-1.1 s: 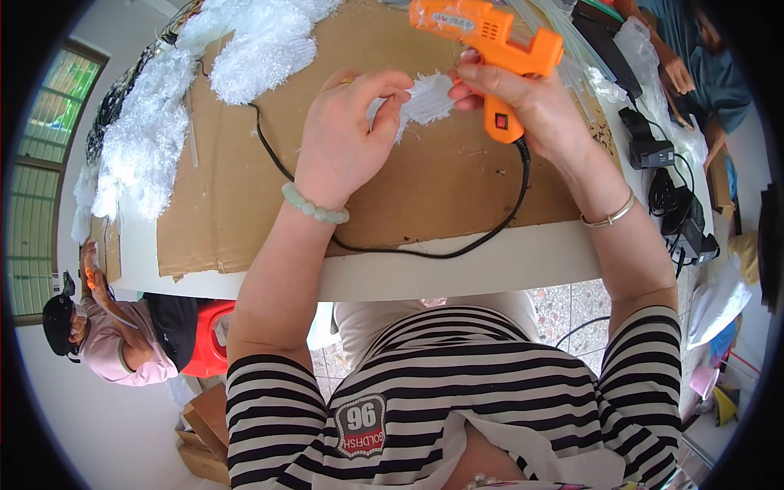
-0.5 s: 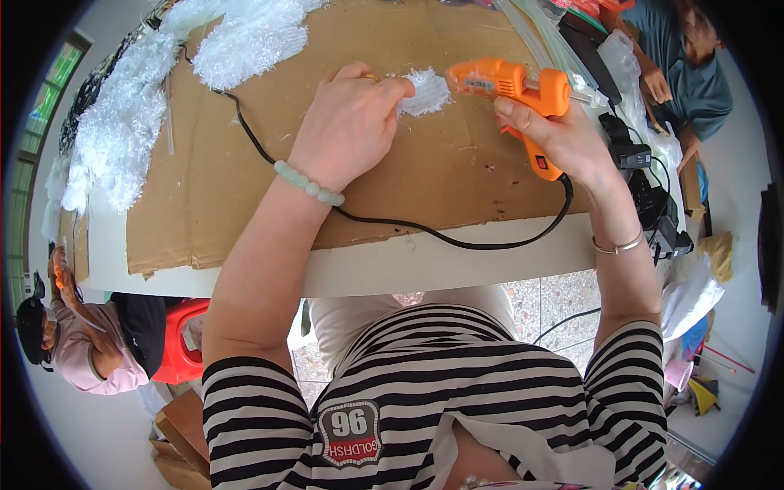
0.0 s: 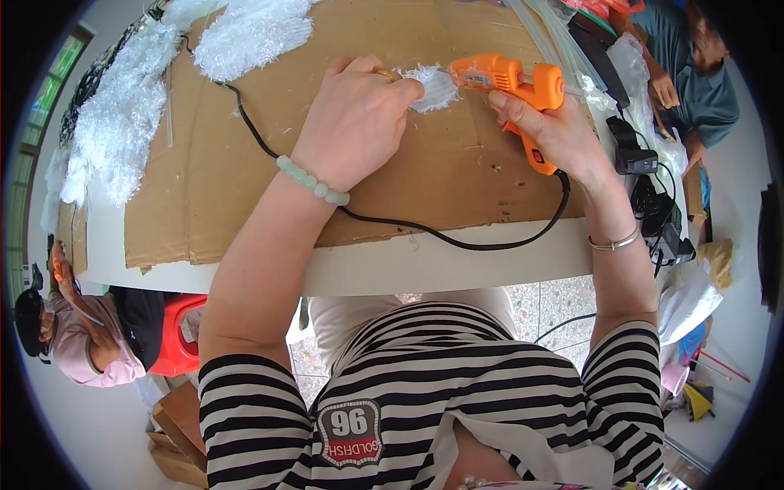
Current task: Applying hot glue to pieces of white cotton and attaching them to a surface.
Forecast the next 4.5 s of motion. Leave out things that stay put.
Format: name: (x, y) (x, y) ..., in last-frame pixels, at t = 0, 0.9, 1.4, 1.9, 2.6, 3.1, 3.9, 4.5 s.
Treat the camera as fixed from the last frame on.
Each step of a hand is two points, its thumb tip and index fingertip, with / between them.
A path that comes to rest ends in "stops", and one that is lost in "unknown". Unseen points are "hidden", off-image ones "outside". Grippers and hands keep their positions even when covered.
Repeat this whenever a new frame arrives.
orange hot glue gun: (514, 83) (519, 92) (524, 104) (512, 107) (488, 106) (587, 67) (524, 40) (511, 45)
small white fluffy cotton piece: (421, 89) (423, 89) (422, 90) (421, 90) (412, 88) (416, 92) (413, 83) (376, 88)
left hand: (394, 103)/(408, 98) (397, 105)/(405, 102) (391, 99)/(411, 89) (392, 90)/(416, 76) (386, 81)/(412, 70) (394, 82)/(406, 71) (395, 92)/(394, 94) (355, 67)/(359, 68)
right hand: (493, 99)/(498, 104) (501, 109)/(509, 117) (504, 123)/(512, 128) (491, 130)/(502, 136) (469, 128)/(482, 132) (593, 81)/(569, 100) (505, 30)/(487, 49) (490, 37)/(474, 53)

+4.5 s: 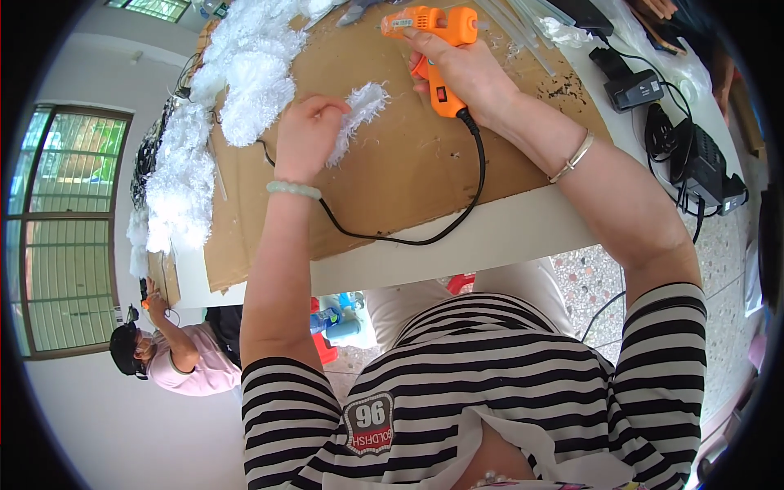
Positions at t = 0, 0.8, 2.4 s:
orange hot glue gun: (437, 31) (432, 32) (469, 5)
small white fluffy cotton piece: (355, 116) (364, 102) (342, 120)
left hand: (329, 108)/(336, 106) (367, 105)/(364, 102) (336, 97)/(355, 81)
right hand: (410, 36)/(411, 55) (402, 40)/(406, 55) (441, 2)/(447, 11)

